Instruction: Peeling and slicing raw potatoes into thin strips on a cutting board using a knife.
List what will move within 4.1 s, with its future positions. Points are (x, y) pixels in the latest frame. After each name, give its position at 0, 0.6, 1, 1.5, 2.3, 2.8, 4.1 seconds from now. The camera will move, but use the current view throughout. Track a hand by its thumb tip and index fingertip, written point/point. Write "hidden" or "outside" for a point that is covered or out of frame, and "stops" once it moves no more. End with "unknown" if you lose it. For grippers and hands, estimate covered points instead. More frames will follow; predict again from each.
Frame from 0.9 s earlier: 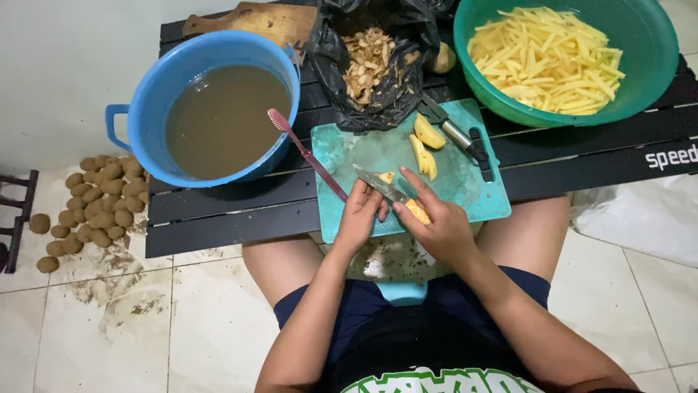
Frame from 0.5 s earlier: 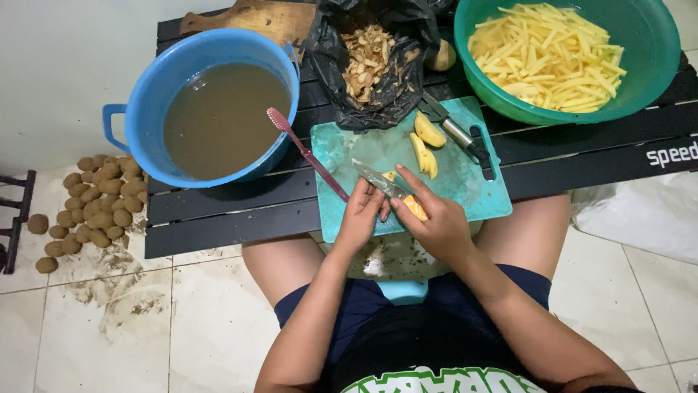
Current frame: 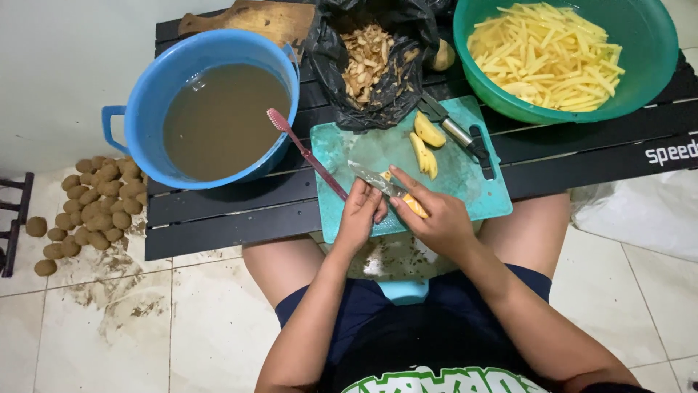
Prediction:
knife with yellow-orange handle: (388, 189) (389, 187) (389, 187) (389, 186) (393, 185) (392, 184) (392, 91)
left hand: (376, 189)/(382, 174) (381, 191)/(386, 183) (378, 189)/(383, 177) (380, 189)/(387, 180) (383, 191)/(391, 185) (386, 191)/(393, 186) (372, 184)/(378, 175)
right hand: (397, 201)/(392, 167) (398, 203)/(395, 172) (398, 202)/(394, 171) (398, 200)/(393, 172) (397, 200)/(396, 173) (398, 199)/(398, 175) (407, 82)/(398, 126)

